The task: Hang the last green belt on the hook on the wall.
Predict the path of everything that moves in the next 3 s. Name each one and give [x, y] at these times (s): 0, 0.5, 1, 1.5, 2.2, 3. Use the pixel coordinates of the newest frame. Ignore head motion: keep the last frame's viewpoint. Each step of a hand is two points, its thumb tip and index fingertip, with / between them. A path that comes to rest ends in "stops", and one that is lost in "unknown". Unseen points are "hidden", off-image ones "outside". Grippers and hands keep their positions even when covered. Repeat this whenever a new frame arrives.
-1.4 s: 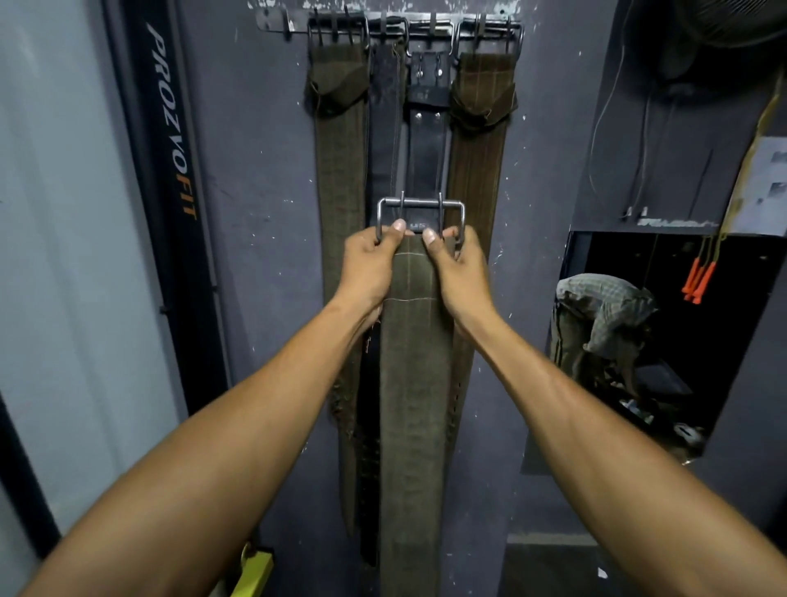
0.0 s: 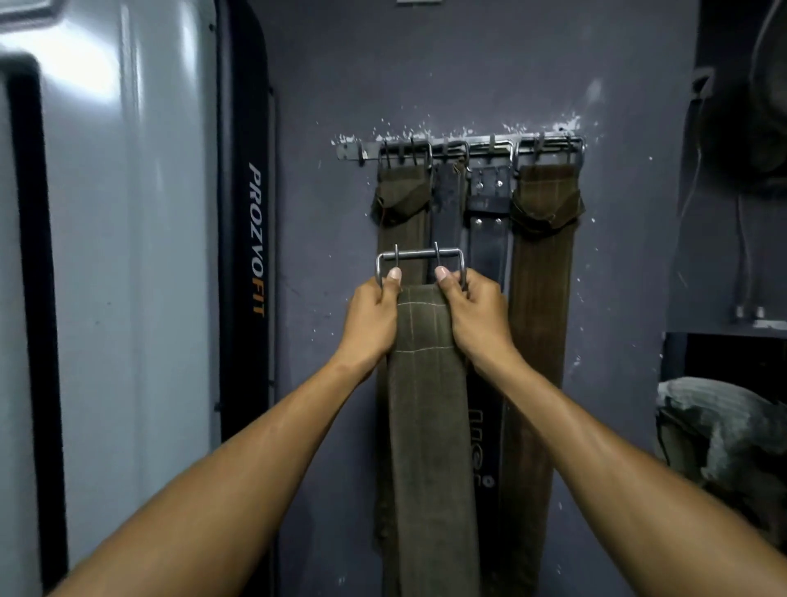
green canvas weightlifting belt: [433, 480] [357, 353] [362, 325] [357, 334] [355, 366] [363, 375]
left hand: [395, 266]/[402, 298] [351, 171]/[344, 200] [346, 138]/[344, 151] [344, 180]/[358, 192] [343, 268]/[357, 271] [350, 426]/[364, 424]
right hand: [439, 267]/[441, 298] [384, 176]/[390, 201] [377, 140]/[385, 149] [364, 166]/[372, 186] [367, 255]/[365, 268] [372, 414]/[373, 423]

